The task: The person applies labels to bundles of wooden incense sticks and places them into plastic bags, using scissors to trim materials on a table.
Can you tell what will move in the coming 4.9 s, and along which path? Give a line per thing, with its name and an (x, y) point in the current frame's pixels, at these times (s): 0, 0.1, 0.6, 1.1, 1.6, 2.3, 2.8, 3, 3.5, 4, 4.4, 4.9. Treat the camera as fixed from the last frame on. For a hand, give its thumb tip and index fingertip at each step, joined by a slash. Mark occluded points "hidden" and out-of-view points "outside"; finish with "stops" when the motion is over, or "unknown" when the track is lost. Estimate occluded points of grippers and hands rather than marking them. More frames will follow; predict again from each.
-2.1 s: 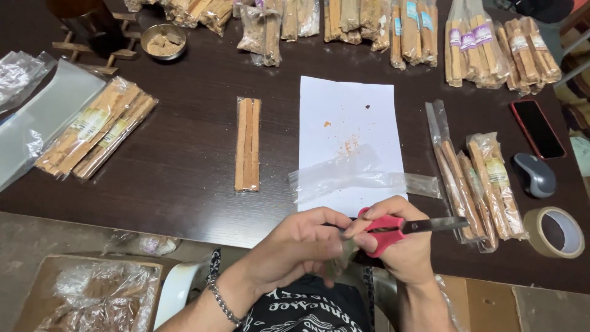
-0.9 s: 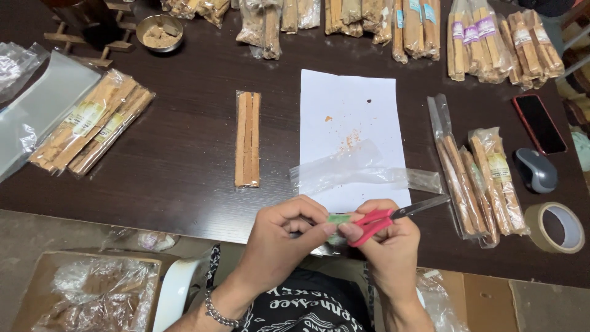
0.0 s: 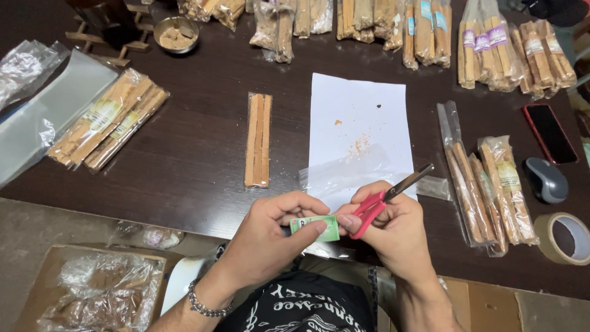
pink-handled scissors: (384, 197) (385, 195) (392, 188) (396, 220) (380, 236) (391, 205) (424, 160) (418, 184) (376, 201) (387, 189) (385, 194) (392, 199)
small green paper label: (315, 229) (314, 229) (317, 209) (338, 202) (333, 205) (325, 218) (314, 222) (316, 221) (329, 222) (335, 216) stops
left hand: (325, 224)/(330, 214) (323, 224)/(330, 212) (313, 210)/(301, 212) (334, 226)/(337, 220) (325, 221)/(317, 230) (323, 216)/(324, 218) (312, 211)/(313, 226) (315, 210)/(313, 226) (332, 212)/(318, 237) (326, 234)/(326, 236) (333, 214)/(329, 221) (332, 221)/(328, 228)
right hand: (341, 220)/(354, 204) (341, 222)/(353, 206) (343, 210)/(356, 196) (343, 223)/(361, 210) (338, 224)/(354, 214) (342, 215)/(358, 201) (381, 181)/(391, 168) (370, 201)/(383, 188) (341, 223)/(353, 206) (347, 213)/(360, 197) (344, 216)/(358, 198) (351, 212)/(367, 195)

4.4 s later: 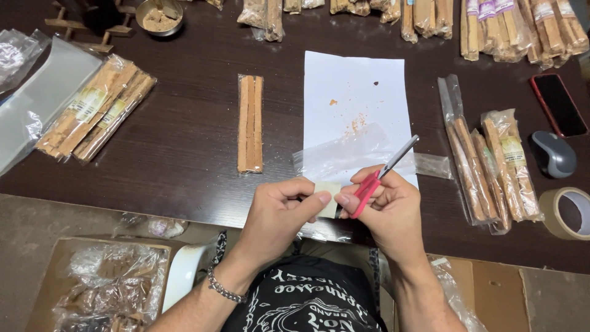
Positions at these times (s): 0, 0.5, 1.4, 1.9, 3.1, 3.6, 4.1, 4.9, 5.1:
pink-handled scissors: (380, 175) (386, 180) (386, 188) (432, 166) (490, 221) (470, 232) (433, 244) (405, 239) (398, 238)
small green paper label: (326, 199) (325, 202) (330, 198) (303, 183) (170, 167) (145, 187) (182, 233) (172, 201) (170, 193)
left hand: (326, 198)/(322, 205) (325, 205)/(322, 212) (306, 195)/(321, 182) (306, 186)/(312, 189) (168, 172)/(175, 153) (156, 169)/(159, 162) (176, 219)/(182, 220) (329, 306)/(335, 306) (267, 228)/(275, 239)
right hand: (337, 199)/(352, 180) (344, 195)/(361, 176) (337, 214)/(350, 195) (376, 182)/(389, 167) (442, 240)/(444, 216) (426, 259)/(423, 223) (416, 276)/(400, 221) (336, 303)/(329, 288) (394, 253)/(394, 235)

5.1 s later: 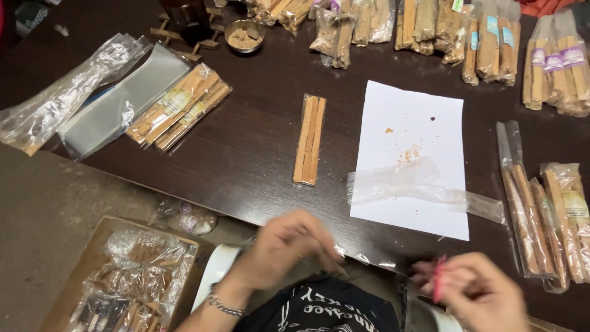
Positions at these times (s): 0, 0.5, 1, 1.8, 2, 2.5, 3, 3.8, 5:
pink-handled scissors: (439, 277) (465, 222) (474, 221) stops
small green paper label: (233, 191) (230, 174) (191, 162) stops
flat wrapped pack of incense sticks: (309, 140) (309, 140) (309, 140) (380, 157) (385, 165) (401, 131) (394, 128) (505, 126) (502, 236)
left hand: (322, 239)/(329, 250) (224, 172)/(224, 168) (278, 154)/(257, 135) (375, 195)/(346, 134) (373, 150)/(363, 110) (446, 73)/(446, 84) (445, 97)/(441, 109) (393, 224)/(395, 224) (366, 137)/(330, 107)
right hand: (433, 291)/(436, 272) (500, 230)/(501, 214) (345, 200)/(340, 187) (368, 192)/(354, 161) (372, 197)/(361, 174) (380, 193)/(371, 177) (378, 193)/(368, 173) outside/(574, 58) (575, 224)/(546, 202)

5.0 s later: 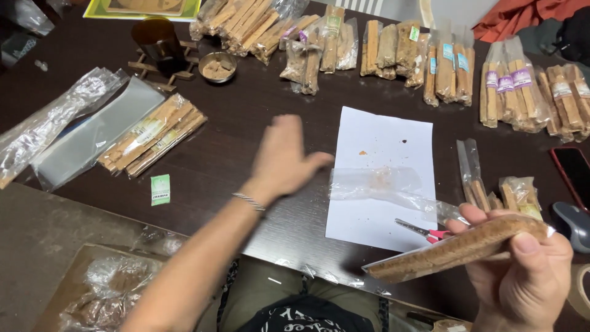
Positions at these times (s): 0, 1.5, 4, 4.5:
small green paper label: (160, 189) (160, 189) (162, 190) (207, 214)
flat wrapped pack of incense sticks: (458, 249) (356, 256) (242, 179) (242, 179)
left hand: (332, 158)/(298, 131) (373, 228)/(353, 228) (169, 201)/(156, 190) (215, 220)/(197, 188)
right hand: (512, 235)/(490, 215) (355, 237)/(369, 159) outside/(363, 311) outside/(290, 320)

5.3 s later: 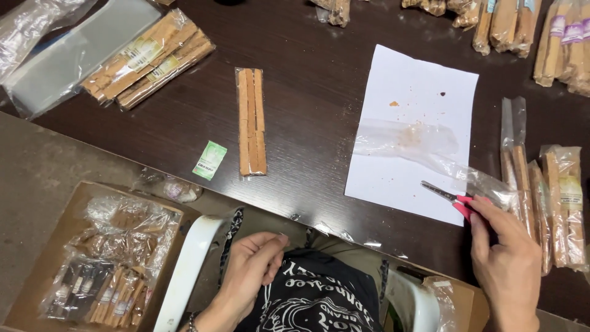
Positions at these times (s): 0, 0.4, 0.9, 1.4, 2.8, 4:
pink-handled scissors: (458, 200) (457, 199) (456, 200) (460, 209) (332, 253) (390, 233)
left hand: (285, 238)/(284, 258) (301, 264)/(276, 285) (285, 242)/(293, 248) (294, 246)/(301, 259) (331, 238)/(327, 254) (224, 187)/(238, 195)
right hand: (474, 218)/(472, 201) (476, 219)/(484, 200) (481, 223)/(487, 201) (487, 224)/(487, 200) (323, 298)/(321, 256) (350, 263)/(357, 228)

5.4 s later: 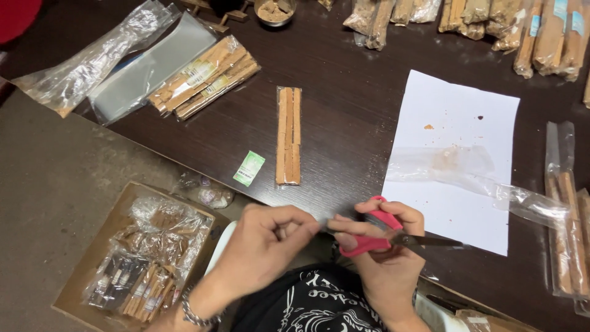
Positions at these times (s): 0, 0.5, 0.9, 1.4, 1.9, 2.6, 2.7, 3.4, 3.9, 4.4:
pink-handled scissors: (396, 239) (394, 249) (504, 232) (520, 250) (535, 238) stops
small green paper label: (249, 168) (249, 168) (257, 170) (255, 189) (307, 199) (389, 221) (391, 223) (400, 226) stops
left hand: (318, 226)/(320, 240) (292, 197)/(296, 206) (239, 190)/(221, 154) (248, 201)/(238, 177) (290, 211)/(277, 195) (374, 247)/(376, 218) (367, 226)/(373, 212) (400, 210)/(399, 227) (400, 209)/(395, 226) (403, 204)/(388, 220)
right hand: (342, 241)/(384, 210) (350, 240)/(392, 215) (439, 266)/(455, 231) (545, 284)/(541, 260) (574, 257)/(576, 240) (391, 221)/(380, 224) (393, 222)/(379, 224) (405, 224)/(389, 212) (404, 223)/(385, 217) (403, 222)/(387, 207)

